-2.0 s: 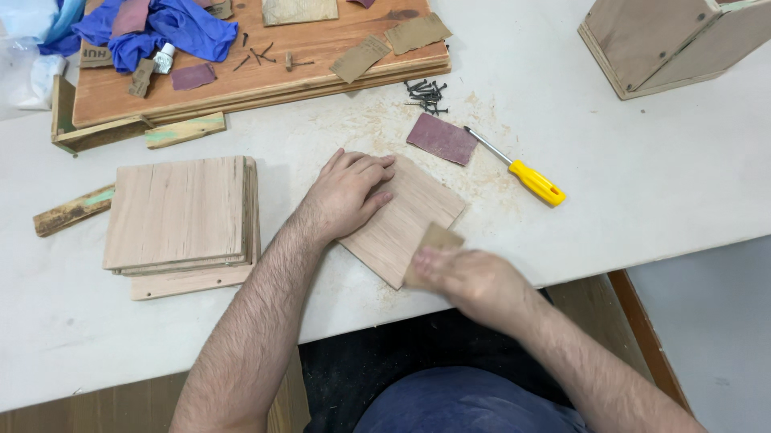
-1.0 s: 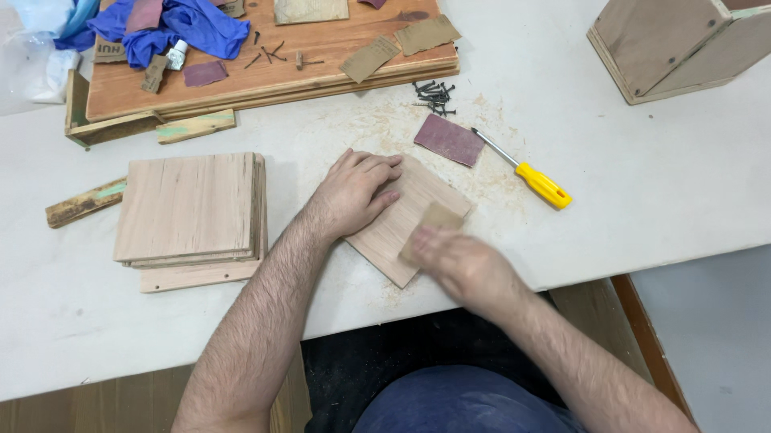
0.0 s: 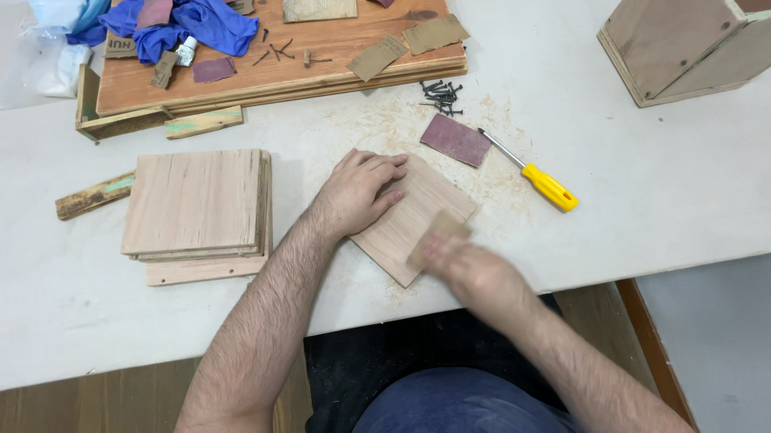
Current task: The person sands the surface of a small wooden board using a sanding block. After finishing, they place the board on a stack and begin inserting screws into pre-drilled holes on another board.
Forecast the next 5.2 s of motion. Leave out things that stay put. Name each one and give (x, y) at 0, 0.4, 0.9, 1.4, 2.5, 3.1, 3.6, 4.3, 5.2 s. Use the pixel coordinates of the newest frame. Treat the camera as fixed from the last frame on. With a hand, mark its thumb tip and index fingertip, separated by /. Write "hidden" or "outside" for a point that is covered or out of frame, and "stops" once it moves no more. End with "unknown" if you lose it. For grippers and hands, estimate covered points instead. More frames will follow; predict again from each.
sandpaper piece with brown backing and maroon grit: (437, 242) (441, 233) (451, 218) (441, 232) (443, 239) (437, 249) (375, 187) (363, 197) (400, 163)
left hand: (403, 192)/(401, 177) (403, 194)/(401, 178) (403, 193)/(401, 175) (402, 193)/(400, 177) (403, 190)/(399, 174) (380, 268)/(379, 233) (389, 331)/(391, 265) (375, 326)/(389, 264) (379, 324)/(391, 264)
right hand: (435, 272)/(422, 258) (418, 276)/(404, 263) (439, 243)/(431, 222) (438, 256)/(427, 243) (436, 262)/(427, 250) (432, 277)/(422, 263) (357, 209)/(346, 205) (373, 215)/(337, 214) (395, 177)/(374, 170)

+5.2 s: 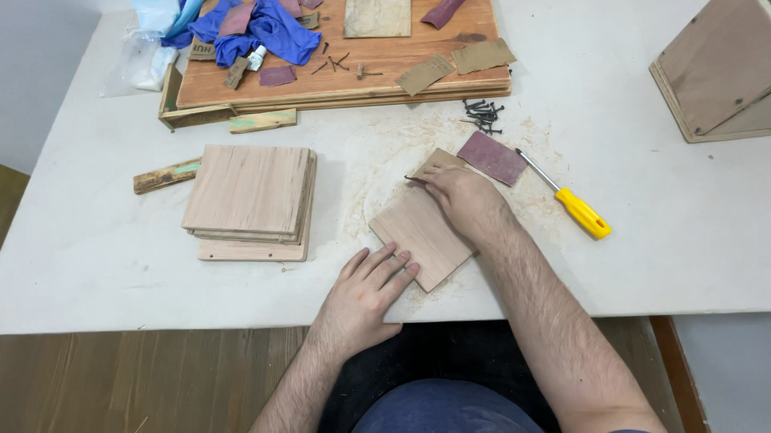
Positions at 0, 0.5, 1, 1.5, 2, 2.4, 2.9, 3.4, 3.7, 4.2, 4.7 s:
sandpaper piece with brown backing and maroon grit: (435, 172) (424, 179) (411, 188) (389, 202) (398, 200) (415, 187) (432, 175) (443, 176) (421, 196) (430, 193) (452, 192)
right hand: (429, 185)/(410, 177) (414, 193)/(399, 186) (404, 202)/(390, 198) (408, 222)/(367, 218) (415, 219)/(380, 216) (417, 204)/(387, 199) (440, 198)/(405, 187) (455, 201)/(419, 182) (436, 222)/(397, 206) (434, 220)/(403, 206) (441, 209)/(437, 201)

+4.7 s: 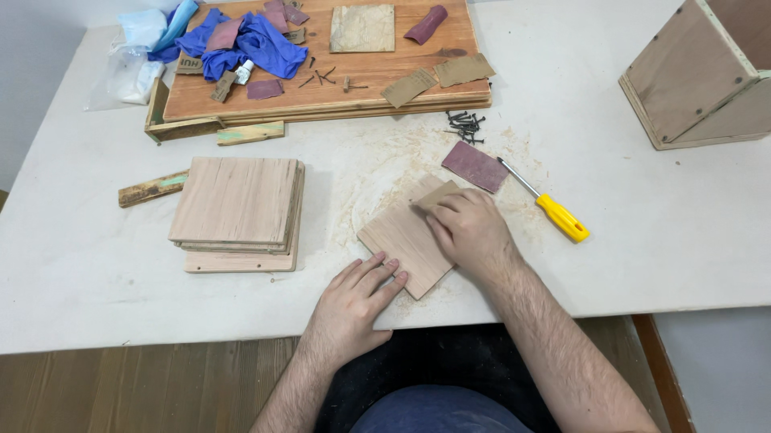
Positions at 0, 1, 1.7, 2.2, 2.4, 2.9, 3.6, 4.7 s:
sandpaper piece with brown backing and maroon grit: (438, 200) (422, 195) (417, 189) (405, 203) (398, 214) (411, 201) (428, 182) (420, 218)
right hand: (428, 216)/(425, 208) (414, 214)/(394, 197) (415, 202)/(390, 196) (408, 225)/(381, 209) (393, 237)/(379, 220) (411, 219)/(384, 206) (422, 200)/(402, 187) (407, 241)/(392, 231)

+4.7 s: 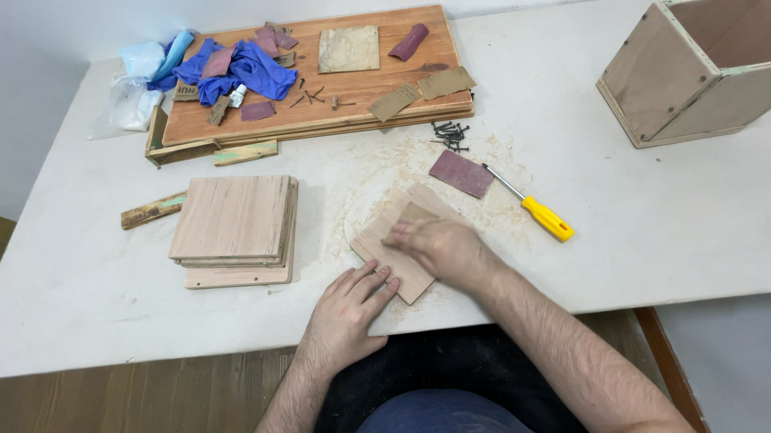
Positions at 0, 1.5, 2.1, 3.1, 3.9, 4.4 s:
sandpaper piece with brown backing and maroon grit: (412, 225) (404, 208) (404, 195) (381, 215) (388, 206) (389, 211)
right hand: (401, 248)/(385, 239) (391, 222)/(376, 216) (390, 207)/(383, 199) (390, 227)/(358, 223) (395, 220)/(362, 214) (399, 227)/(364, 224)

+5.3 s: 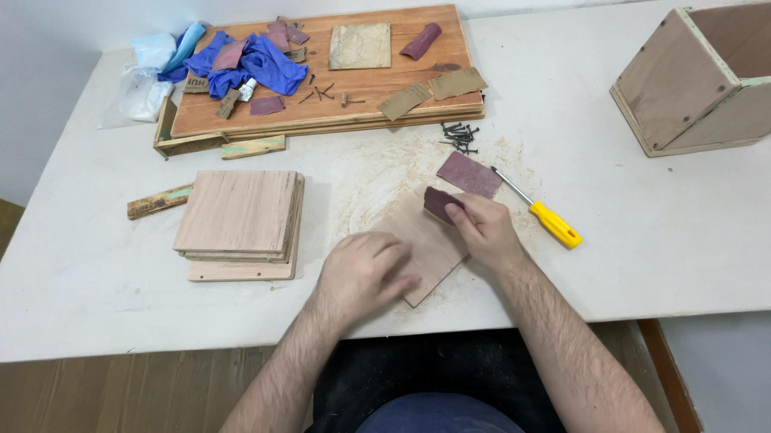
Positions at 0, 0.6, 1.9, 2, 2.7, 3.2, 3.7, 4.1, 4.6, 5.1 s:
sandpaper piece with brown backing and maroon grit: (443, 204) (434, 218) (426, 210) (427, 211) (427, 213) (427, 213) (428, 213) (426, 208) (419, 254) (434, 259)
left hand: (417, 280)/(410, 248) (420, 204)/(419, 204) (413, 200)/(412, 201) (414, 200)/(413, 201) (416, 203)/(416, 203) (416, 203)/(416, 203) (416, 203)/(416, 202) (410, 185)/(413, 190) (411, 207)/(425, 196) (412, 211)/(430, 196)
right hand: (449, 206)/(442, 206) (450, 202)/(444, 202) (451, 195)/(454, 201) (451, 194)/(453, 201) (450, 195)/(452, 202) (449, 197)/(452, 203) (448, 195)/(449, 197) (430, 225)/(423, 216) (407, 275)/(404, 254) (412, 297)/(417, 260)

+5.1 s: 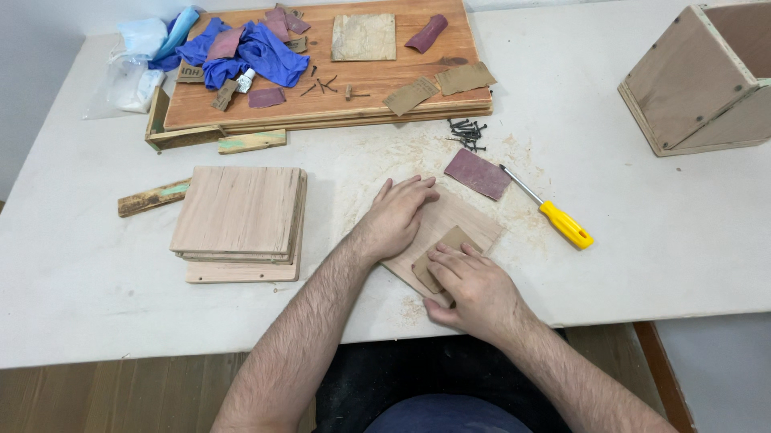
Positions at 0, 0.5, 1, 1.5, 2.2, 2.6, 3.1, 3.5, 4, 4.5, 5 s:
sandpaper piece with brown backing and maroon grit: (443, 261) (456, 280) (442, 236) (451, 247) (474, 259) (446, 300) (476, 248) (455, 258) (437, 229) (431, 215) (419, 233)
left hand: (420, 211)/(438, 195) (424, 211)/(435, 197) (421, 205)/(436, 196) (420, 204)/(436, 194) (419, 207)/(434, 198) (419, 206)/(434, 197) (419, 207)/(435, 199) (418, 206)/(433, 198) (417, 201)/(433, 190) (413, 195)/(428, 180) (414, 179)/(430, 178)
right hand: (421, 300)/(426, 262) (444, 304)/(438, 294) (429, 258)/(422, 244) (443, 273)/(435, 258) (467, 287)/(460, 273) (449, 329)/(437, 316) (467, 276)/(461, 262) (451, 284)/(441, 271) (433, 254)/(426, 239) (422, 241)/(417, 226) (413, 261)/(403, 245)

